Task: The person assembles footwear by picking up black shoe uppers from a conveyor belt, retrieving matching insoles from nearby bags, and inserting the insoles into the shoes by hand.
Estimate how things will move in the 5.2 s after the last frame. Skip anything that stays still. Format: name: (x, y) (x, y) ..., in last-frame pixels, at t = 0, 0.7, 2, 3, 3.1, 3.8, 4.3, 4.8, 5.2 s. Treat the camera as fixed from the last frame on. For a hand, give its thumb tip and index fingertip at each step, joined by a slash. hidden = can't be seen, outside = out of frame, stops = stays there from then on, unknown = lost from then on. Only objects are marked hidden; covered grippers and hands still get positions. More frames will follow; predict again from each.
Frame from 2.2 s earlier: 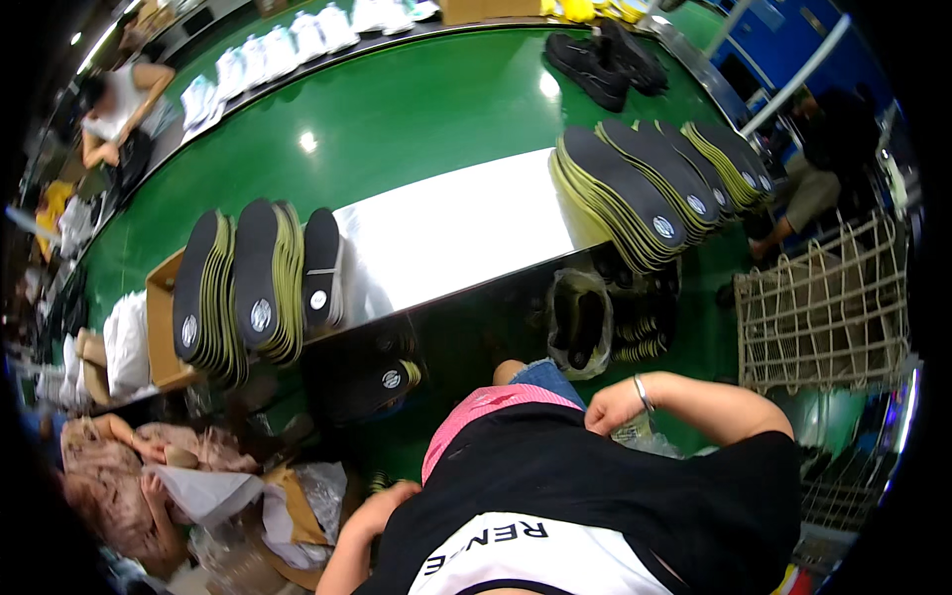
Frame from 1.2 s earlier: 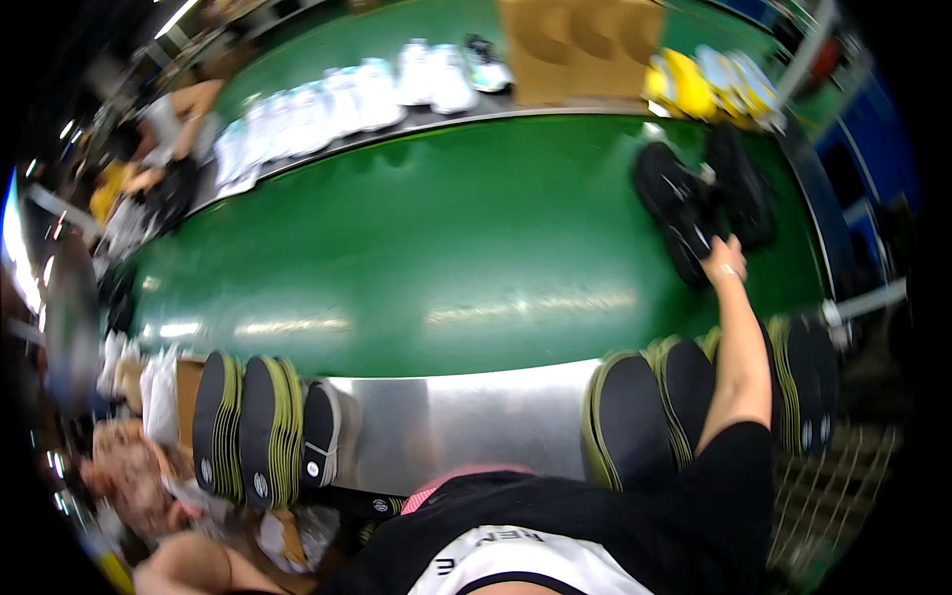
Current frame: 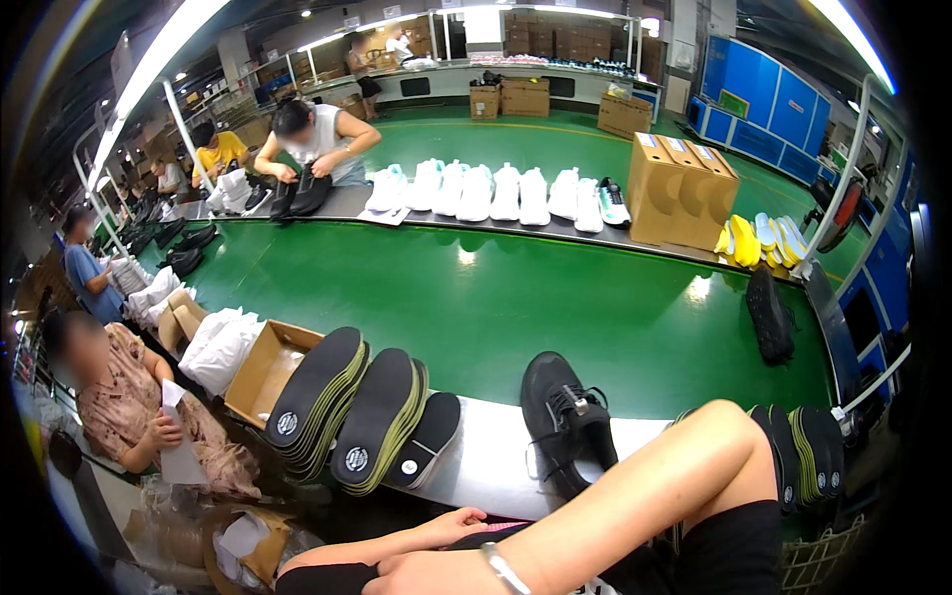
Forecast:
black sneaker: (568, 424) (568, 424) (566, 439) (571, 437) (569, 438) (587, 436) (594, 434) (583, 422) (566, 431)
black-framed eyeglasses: hidden hidden hidden hidden hidden hidden hidden (273, 391) (424, 407)
left hand: (479, 523)/(474, 516) (461, 536)/(453, 524) (570, 393)/(570, 398) (519, 375)/(527, 348) (417, 384)/(446, 346) (255, 389)/(262, 388) (320, 424)/(319, 416) (272, 386)/(272, 385) (404, 418)/(416, 411)

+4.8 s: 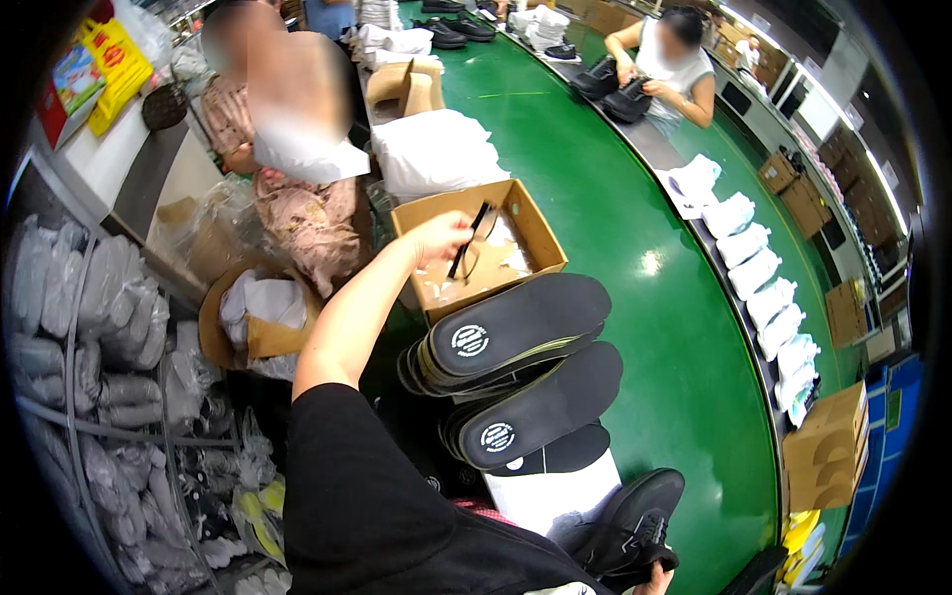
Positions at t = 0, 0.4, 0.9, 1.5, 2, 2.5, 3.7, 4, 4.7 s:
black-framed eyeglasses: (472, 242) (644, 491) outside outside outside outside outside outside outside
left hand: (476, 238)/(476, 235) (624, 487)/(630, 479) (611, 594)/(639, 580) (616, 584)/(651, 571) outside outside outside outside outside
right hand: (659, 563)/(661, 551) (701, 563)/(722, 538) outside outside outside outside unknown

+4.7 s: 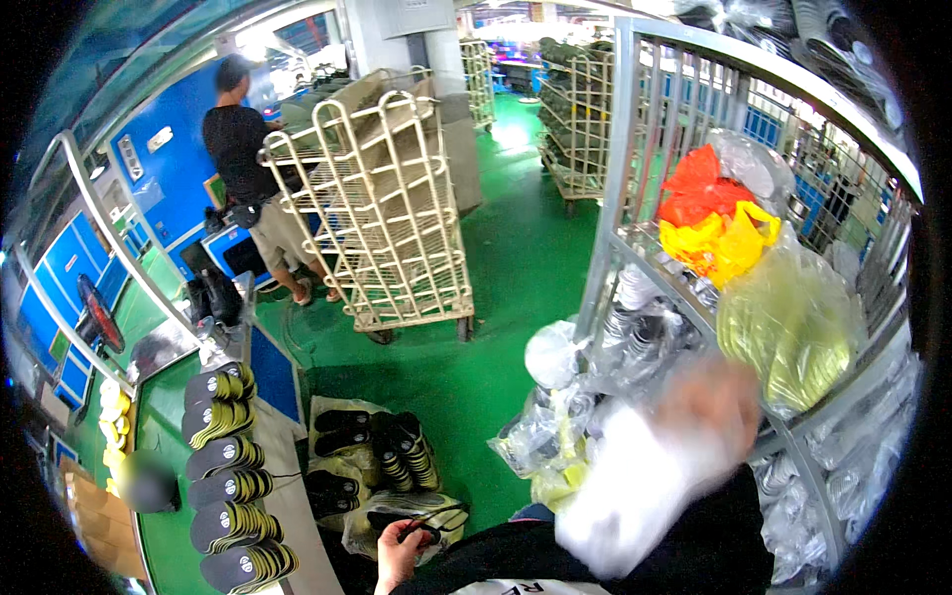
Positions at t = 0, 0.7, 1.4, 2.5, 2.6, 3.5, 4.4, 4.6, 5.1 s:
black-framed eyeglasses: (427, 522) (418, 535) (433, 529) (428, 537) (430, 535) (396, 490) hidden hidden hidden
white tissue: (637, 488) (665, 231) (665, 231) (665, 231) (676, 239) (682, 278) stops
left hand: (427, 527)/(423, 522) (416, 539)/(408, 530) (422, 535)/(419, 528) (427, 542)/(423, 534) (429, 539)/(425, 531) (390, 514)/(377, 507) unknown
right hand: (662, 360)/(637, 327) (760, 177)/(729, 122) unknown

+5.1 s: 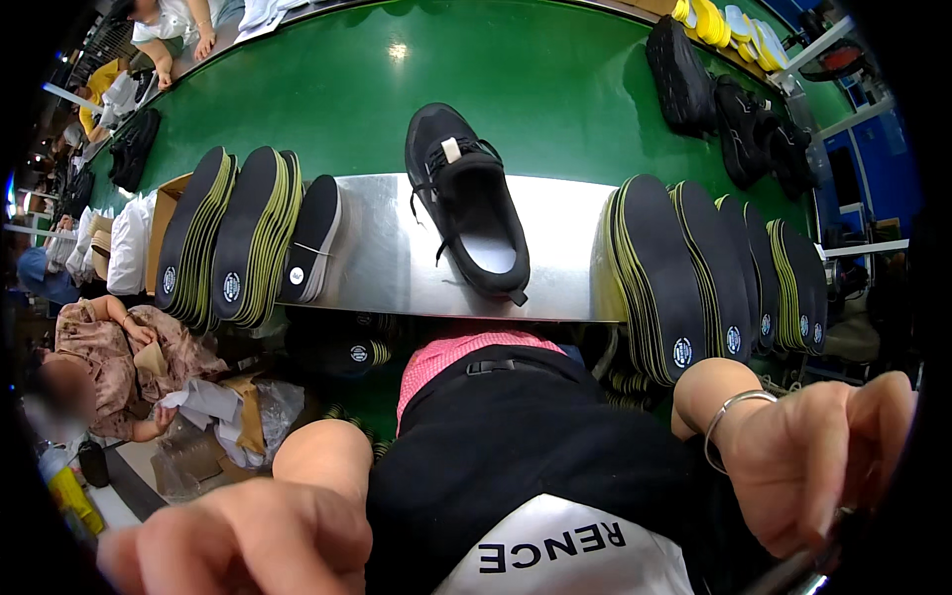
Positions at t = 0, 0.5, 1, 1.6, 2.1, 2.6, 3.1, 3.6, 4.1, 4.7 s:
black sneaker: (466, 201) (466, 201) (473, 200) (478, 207) (477, 209) (462, 213) (432, 207) (434, 201) (485, 221) (459, 215)

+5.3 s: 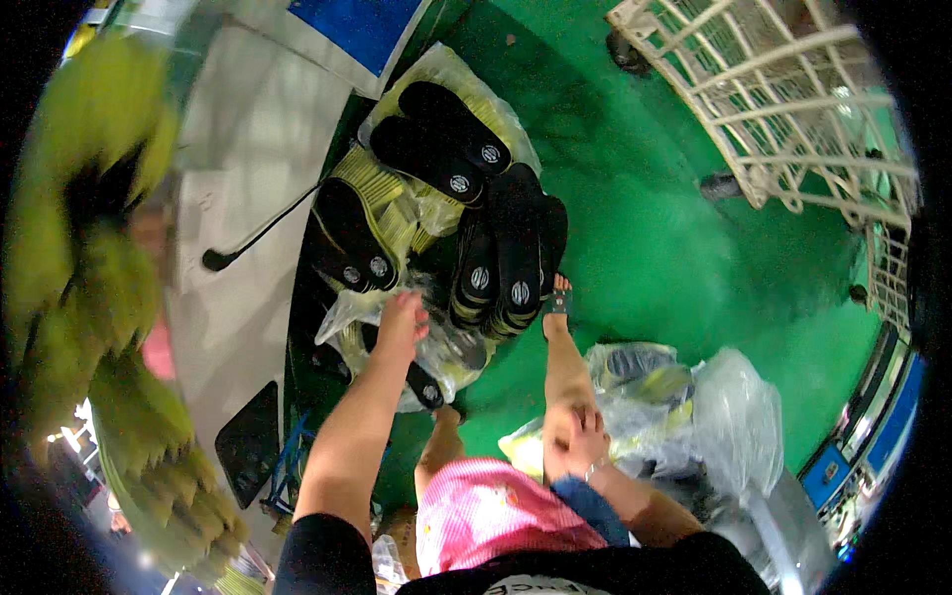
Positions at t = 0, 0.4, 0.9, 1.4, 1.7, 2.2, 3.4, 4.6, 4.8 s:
black sneaker: (191, 521) (191, 521) (191, 521) (191, 521) (191, 521) (191, 521) (191, 521) (180, 543) (166, 554)
black insole with yellow-green underside: (454, 126) (454, 126) (454, 126) (453, 121) (453, 126) (537, 407) outside (166, 559) (168, 559)
black insole with yellow-green underside: (424, 158) (424, 158) (437, 150) (424, 152) (415, 144) (525, 392) outside (151, 558) (151, 558)
left hand: (417, 289)/(416, 291) (470, 167)/(422, 171) (458, 165)/(422, 168) (493, 145)/(444, 145) (467, 145)/(421, 155) (523, 467)/(490, 422) outside/(198, 592) (208, 547)/(189, 529) (181, 548)/(173, 534)
right hand: (555, 447)/(572, 413) (591, 436)/(608, 393) (555, 312)/(561, 297) (610, 422)/(623, 386) (594, 437)/(608, 397) (549, 433)/(560, 403) outside (193, 575)/(174, 575) (193, 575)/(173, 575)

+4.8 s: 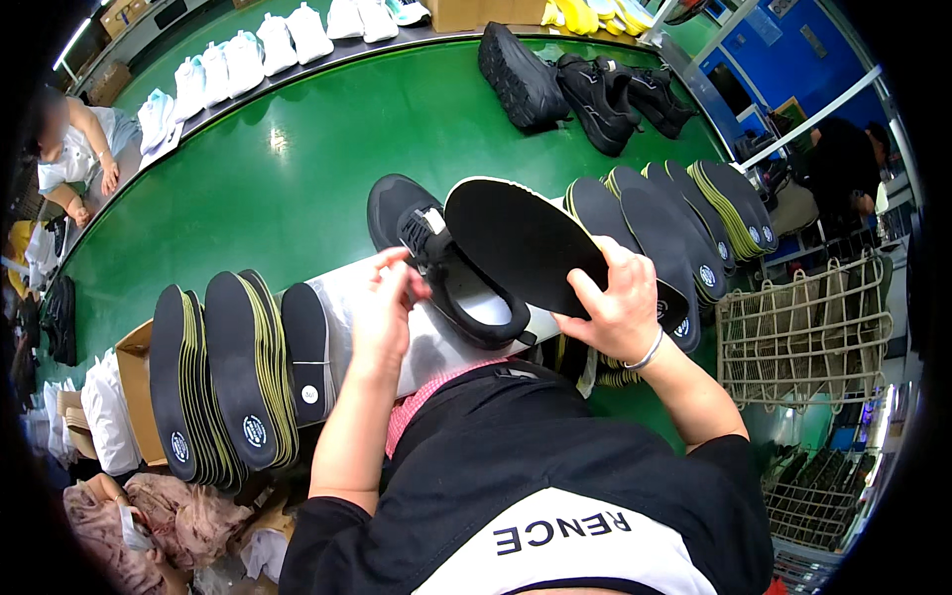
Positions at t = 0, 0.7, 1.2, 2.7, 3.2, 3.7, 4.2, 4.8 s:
black insole with yellow-green underside: (546, 256) (492, 268) (493, 269) (498, 292) (472, 279) (486, 292) (478, 289) (466, 285)
left hand: (403, 266)/(391, 239) (480, 263)/(481, 232) (482, 267)/(482, 236) (440, 206)/(427, 206) (440, 204)/(430, 205) (445, 209)/(435, 209) (443, 215)/(434, 217) (421, 219)/(417, 215)
right hand: (568, 310)/(578, 276) (528, 246)/(524, 218) (525, 241)/(520, 214) (530, 338)/(544, 301) (477, 297)/(481, 294) (493, 312)/(492, 299) (513, 323)/(512, 317) (487, 278)/(478, 263)

